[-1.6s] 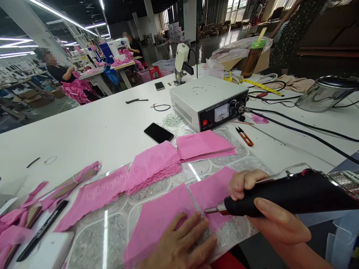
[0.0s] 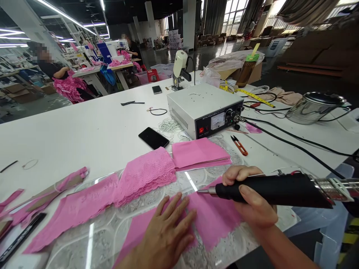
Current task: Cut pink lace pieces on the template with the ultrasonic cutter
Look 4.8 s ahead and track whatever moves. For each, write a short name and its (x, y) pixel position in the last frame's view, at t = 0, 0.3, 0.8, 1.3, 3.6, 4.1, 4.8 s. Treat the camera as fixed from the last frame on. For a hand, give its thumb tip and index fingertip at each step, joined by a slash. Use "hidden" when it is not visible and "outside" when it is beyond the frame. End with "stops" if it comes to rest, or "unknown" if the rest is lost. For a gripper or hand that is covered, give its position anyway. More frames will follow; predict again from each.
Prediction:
black handheld ultrasonic cutter: hidden hidden hidden (324, 169) hidden hidden outside
right hand: (243, 183)/(242, 180) (273, 180)/(272, 174) (266, 179)/(264, 174) (285, 174)/(285, 167) (358, 195)/(358, 187) outside (356, 185)/outside

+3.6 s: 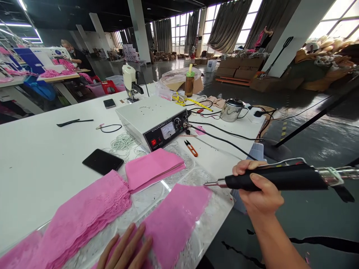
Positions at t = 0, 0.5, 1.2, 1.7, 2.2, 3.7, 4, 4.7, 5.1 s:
black handheld ultrasonic cutter: (280, 178) (285, 179) (289, 189) (257, 208) (186, 265) (186, 265) hidden hidden hidden
lined pink lace panel: (177, 218) (177, 218) (184, 228) (173, 241) outside outside outside outside outside
right hand: (251, 176)/(250, 170) (252, 177)/(252, 172) (253, 167)/(257, 161) (239, 195)/(241, 186) (203, 228)/(205, 217) outside outside outside (81, 226)/(83, 229)

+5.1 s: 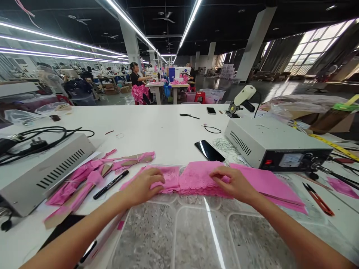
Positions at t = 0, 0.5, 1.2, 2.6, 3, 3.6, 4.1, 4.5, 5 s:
lined pink lace panel: (165, 179) (149, 176) stops
pink lace piece: (199, 175) (204, 175) (196, 224) (192, 238) stops
pink lace piece: hidden hidden (208, 177) (208, 173) (207, 172) (207, 172) (207, 172) (203, 175) (227, 164)
left hand: (162, 185)/(164, 187) (190, 180)/(187, 180) (162, 235)/(163, 243) (181, 186)/(184, 189) (181, 187)/(183, 191) (185, 185)/(182, 186) (186, 184)/(184, 181) (189, 184)/(190, 181) (219, 170)/(213, 172)
right hand: (211, 176)/(208, 178) (218, 184)/(215, 181) (227, 243)/(215, 247) (192, 186)/(190, 190) (192, 186)/(189, 190) (190, 185)/(188, 190) (188, 181)/(191, 187) (195, 170)/(198, 175) (235, 150)/(235, 156)

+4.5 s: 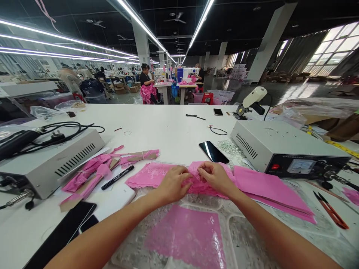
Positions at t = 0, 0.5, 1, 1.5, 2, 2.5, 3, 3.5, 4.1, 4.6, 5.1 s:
pink lace piece: (205, 175) (238, 167) (313, 250) (336, 268) (333, 267) outside outside outside stops
plain pink mesh piece: hidden hidden hidden hidden hidden hidden hidden (271, 182) (264, 179) (262, 179) (260, 179)
left hand: (191, 182)/(192, 180) (222, 171)/(215, 172) (250, 245)/(252, 252) (274, 268)/(282, 259) (259, 262)/(274, 244) (258, 256)/(269, 237) (253, 259)/(267, 235) (246, 202)/(248, 200) (247, 187)/(244, 180) (247, 188)/(244, 180) (248, 184)/(245, 177)
right hand: (197, 169)/(200, 174) (239, 151)/(238, 157) (340, 263)/outside outside outside outside outside (308, 220)/(294, 217) (273, 194)/(267, 196) (273, 194)/(268, 196) (263, 189)/(261, 182)

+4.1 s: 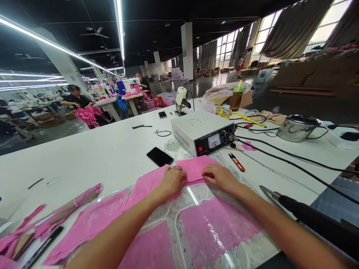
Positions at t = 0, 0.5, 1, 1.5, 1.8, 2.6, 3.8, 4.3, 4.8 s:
plain pink mesh piece: (196, 169) (195, 169) (195, 170) (196, 170) (194, 169) (215, 220) (219, 219) (217, 219) (215, 227)
plain pink mesh piece: (196, 167) (195, 167) (195, 168) (196, 168) (193, 167) (214, 218) (219, 217) (217, 217) (215, 225)
left hand: (189, 181)/(187, 174) (189, 181)/(187, 175) (189, 178)/(187, 172) (190, 177)/(188, 170) (190, 169)/(188, 164) (203, 244)/(203, 257) (211, 243)/(218, 242) (209, 242)/(216, 244) (184, 210)/(187, 212)
right hand: (206, 176)/(204, 180) (206, 175)/(205, 179) (200, 175)/(199, 169) (200, 174)/(199, 168) (197, 174)/(198, 171) (250, 221)/(239, 220) (245, 207)/(244, 213) (247, 211)/(246, 219) (248, 215)/(248, 219)

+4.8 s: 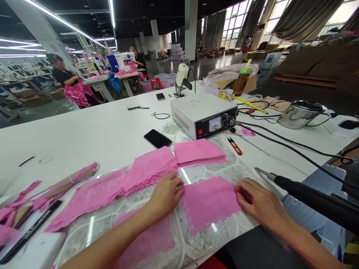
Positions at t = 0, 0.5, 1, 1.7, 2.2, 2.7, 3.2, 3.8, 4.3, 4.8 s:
plain pink mesh piece: (210, 201) (210, 201) (206, 204) (210, 208) (209, 209) (210, 209) (212, 203) (216, 200) stops
plain pink mesh piece: (210, 200) (210, 199) (206, 203) (211, 208) (209, 207) (210, 208) (206, 201) (150, 238) (147, 234) (142, 236)
left hand: (180, 187)/(183, 189) (182, 188)/(184, 193) (178, 191)/(182, 196) (182, 189)/(184, 197) (182, 190)/(185, 197) (186, 191)/(187, 197) (180, 190)/(180, 193) (129, 210)/(146, 220) (125, 240)/(131, 217) (114, 242)/(129, 215)
right hand: (240, 192)/(239, 195) (239, 192)/(240, 197) (215, 187)/(211, 192) (196, 189)/(193, 192) (193, 188)/(190, 191) (196, 190)/(190, 190) (214, 188)/(220, 193) (131, 219)/(127, 207) (176, 223)/(174, 227) (177, 233)/(179, 240)

